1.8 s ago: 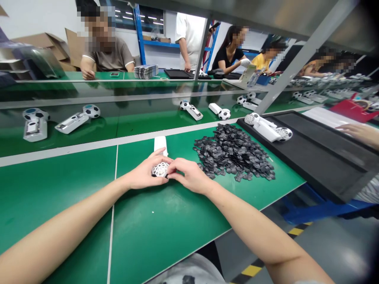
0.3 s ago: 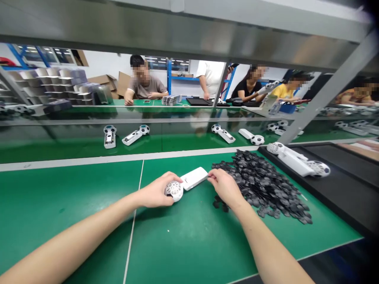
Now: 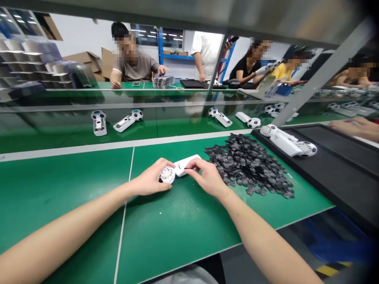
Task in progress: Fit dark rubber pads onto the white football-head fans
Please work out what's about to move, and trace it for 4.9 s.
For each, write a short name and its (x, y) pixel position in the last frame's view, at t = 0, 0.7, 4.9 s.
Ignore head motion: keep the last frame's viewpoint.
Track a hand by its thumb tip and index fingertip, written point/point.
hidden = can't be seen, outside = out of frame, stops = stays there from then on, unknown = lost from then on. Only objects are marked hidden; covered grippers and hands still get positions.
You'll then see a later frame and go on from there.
white football-head fan: (178, 169) (180, 169) (229, 119)
dark rubber pad: (185, 169) (172, 178) hidden
left hand: (170, 185)/(176, 169) (172, 182)/(176, 172) (185, 140)/(180, 147)
right hand: (186, 171)/(187, 171) (173, 180)/(172, 180) (194, 168)/(200, 163)

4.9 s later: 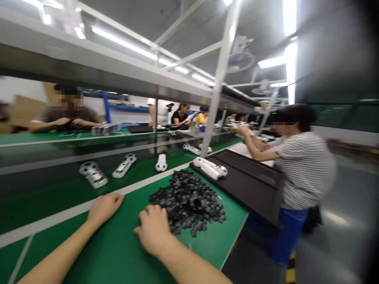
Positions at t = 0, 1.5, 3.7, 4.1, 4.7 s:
left hand: (125, 196)/(119, 206) (121, 211)/(116, 218) (120, 210)/(107, 222) unknown
right hand: (135, 232)/(143, 220) (143, 226)/(142, 225) (136, 232)/(133, 230) (124, 247)/(123, 247) (128, 249)/(126, 250)

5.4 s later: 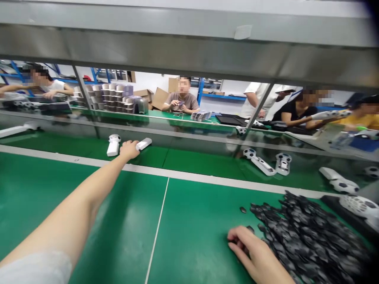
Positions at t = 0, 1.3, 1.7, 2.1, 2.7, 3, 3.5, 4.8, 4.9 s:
white football-head fan: (139, 146) (204, 211) (225, 239) (211, 253) (211, 251) (211, 250) (207, 227) (214, 227) (213, 226)
dark rubber pad: hidden (258, 216) (251, 220) (221, 244) (215, 240) (215, 240) (204, 231) (202, 231) (202, 229)
dark rubber pad: hidden hidden hidden hidden hidden hidden (244, 229) (221, 241) (221, 240)
left hand: (141, 149)/(139, 143) (184, 236)/(198, 215) (222, 255)/(209, 220) (225, 258)/(213, 211) (224, 252)/(216, 215) (224, 249)/(217, 220) (201, 229)/(216, 211) (224, 252)/(219, 217) (223, 251)/(219, 218)
right hand: (232, 244)/(230, 246) (264, 220)/(261, 214) (253, 224)/(250, 219) (223, 250)/(221, 249) (218, 244)/(219, 221) (218, 239)/(221, 217) (245, 231)/(244, 229) (224, 244)/(226, 241) (223, 244)/(226, 236)

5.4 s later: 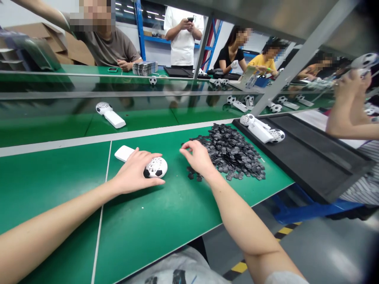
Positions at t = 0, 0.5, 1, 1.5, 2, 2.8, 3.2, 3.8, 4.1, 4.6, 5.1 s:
white football-head fan: (144, 162) (153, 159) (153, 159) (153, 159) (153, 158) (156, 161) (158, 161) stops
dark rubber pad: (159, 173) (151, 175) (147, 175) (148, 175) hidden hidden hidden hidden hidden hidden hidden
dark rubber pad: hidden (179, 154) (169, 162) (165, 168) (162, 172) (159, 175) (155, 176) (147, 177) (147, 177) hidden hidden
dark rubber pad: hidden hidden hidden hidden hidden (191, 165) (176, 164) (164, 167) (163, 169) (161, 174) (160, 173)
left hand: (163, 179)/(162, 157) (160, 181)/(166, 162) (154, 182)/(166, 162) (155, 181)/(167, 163) (165, 178)/(168, 164) (162, 181)/(164, 165) (161, 182)/(163, 164) (150, 181)/(165, 165) (150, 182)/(164, 165) (161, 177)/(163, 166) (161, 176)/(163, 166)
right hand: (180, 153)/(180, 153) (180, 157)/(180, 156) (171, 163)/(167, 163) (168, 169)/(164, 170) (164, 173)/(165, 172) (190, 169)/(190, 167) (178, 167)/(179, 166) (168, 169)/(161, 167) (167, 171)/(164, 170) (163, 173)/(161, 174) (162, 173)/(163, 174)

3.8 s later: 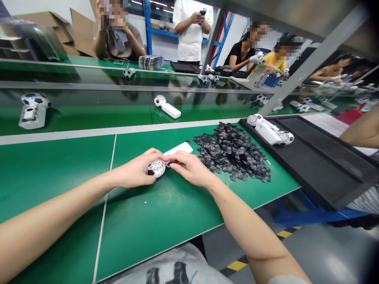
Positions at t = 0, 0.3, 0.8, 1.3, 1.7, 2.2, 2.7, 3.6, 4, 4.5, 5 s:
white football-head fan: (168, 159) (167, 159) (167, 158) (167, 157) (167, 157) (135, 116) (113, 93) (142, 93) stops
left hand: (154, 177)/(168, 161) (153, 177)/(168, 161) (164, 173)/(167, 162) (164, 172)/(166, 162) (163, 171)/(166, 162) (153, 140)/(152, 131) (134, 125)/(125, 114) (131, 126)/(127, 133) stops
right hand: (172, 166)/(165, 163) (171, 167)/(168, 166) (167, 169)/(165, 170) (165, 169)/(166, 170) (165, 169)/(167, 170) (169, 159)/(171, 160) (170, 165)/(170, 167) (169, 168)/(171, 169) (168, 168)/(170, 170) (168, 169)/(169, 171) (181, 150)/(185, 140)

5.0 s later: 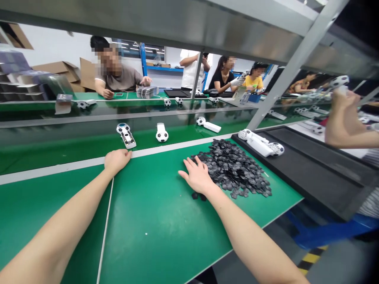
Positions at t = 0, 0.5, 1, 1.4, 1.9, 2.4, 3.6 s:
right hand: (179, 171)/(183, 161) (179, 174)/(181, 163) (178, 173)/(181, 162) (184, 170)/(184, 167) (184, 173)/(182, 172) (177, 179)/(177, 180) (175, 185)/(175, 187)

